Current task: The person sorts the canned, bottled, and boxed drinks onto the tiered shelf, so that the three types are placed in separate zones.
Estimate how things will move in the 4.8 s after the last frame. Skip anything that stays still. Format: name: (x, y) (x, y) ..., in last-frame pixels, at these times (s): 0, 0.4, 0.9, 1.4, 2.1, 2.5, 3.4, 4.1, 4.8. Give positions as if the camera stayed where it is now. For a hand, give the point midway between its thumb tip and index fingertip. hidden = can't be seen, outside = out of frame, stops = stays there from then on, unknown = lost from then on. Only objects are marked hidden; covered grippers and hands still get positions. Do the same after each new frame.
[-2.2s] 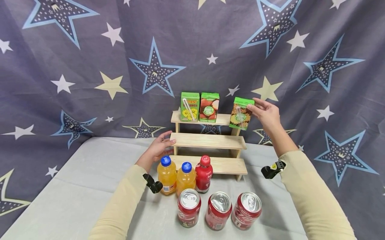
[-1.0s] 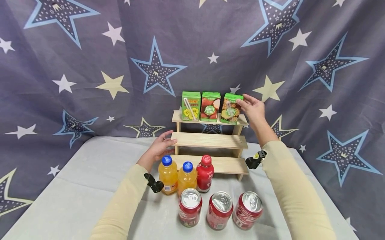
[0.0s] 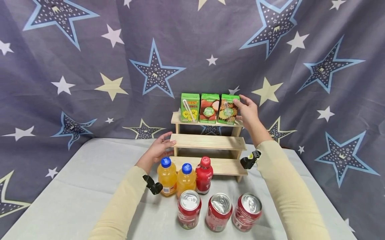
right hand: (232, 97) (232, 97) (233, 97) (236, 101) (239, 115) (238, 123) (239, 152) (238, 181) (246, 199)

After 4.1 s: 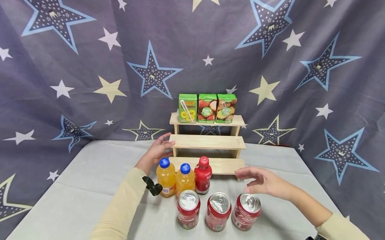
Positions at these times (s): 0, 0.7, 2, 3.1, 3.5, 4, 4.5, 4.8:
red cola can: (246, 212) (246, 212) (246, 211) (253, 203) (255, 194) (253, 184) (249, 174) (245, 166)
right hand: (236, 180) (244, 198) (242, 204) (249, 194) (251, 184) (249, 175) (245, 165) (240, 158)

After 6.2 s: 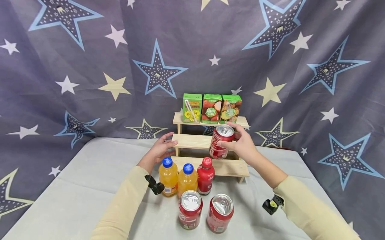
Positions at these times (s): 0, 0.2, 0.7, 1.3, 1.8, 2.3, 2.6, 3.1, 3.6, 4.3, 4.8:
red cola can: (221, 141) (217, 138) (209, 136) (203, 133) (197, 132) (194, 130) stops
right hand: (218, 132) (213, 129) (205, 127) (198, 125) (192, 124) (190, 121) (188, 121) (189, 121) (189, 121) (195, 121) (202, 127)

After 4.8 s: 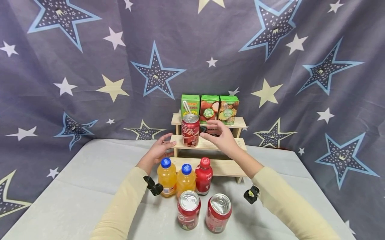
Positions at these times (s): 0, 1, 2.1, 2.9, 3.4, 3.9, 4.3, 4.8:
red cola can: (218, 213) (218, 213) (218, 213) (218, 213) (218, 213) (219, 212) (224, 208) (231, 199)
right hand: (200, 127) (212, 158) (213, 197) (216, 205) (211, 206) (213, 204) (219, 201) (225, 193)

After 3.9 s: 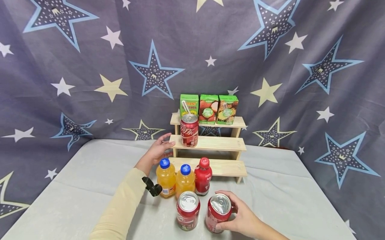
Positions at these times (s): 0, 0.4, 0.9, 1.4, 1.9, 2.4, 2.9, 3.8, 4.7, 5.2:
red cola can: (218, 213) (224, 208) (230, 199) (235, 188) (236, 178) (236, 171) (233, 161) (226, 147) (220, 137) (217, 136)
right hand: (212, 205) (218, 201) (224, 193) (229, 182) (231, 172) (231, 164) (228, 154) (220, 140) (215, 131) (212, 129)

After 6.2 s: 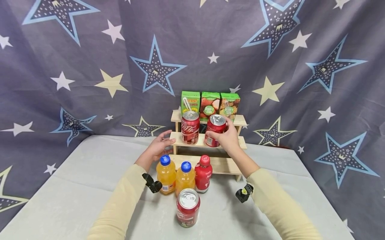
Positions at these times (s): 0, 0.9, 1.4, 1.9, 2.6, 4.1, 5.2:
right hand: (211, 123) (209, 121) (209, 121) (209, 120) (215, 127) (211, 172) (191, 202)

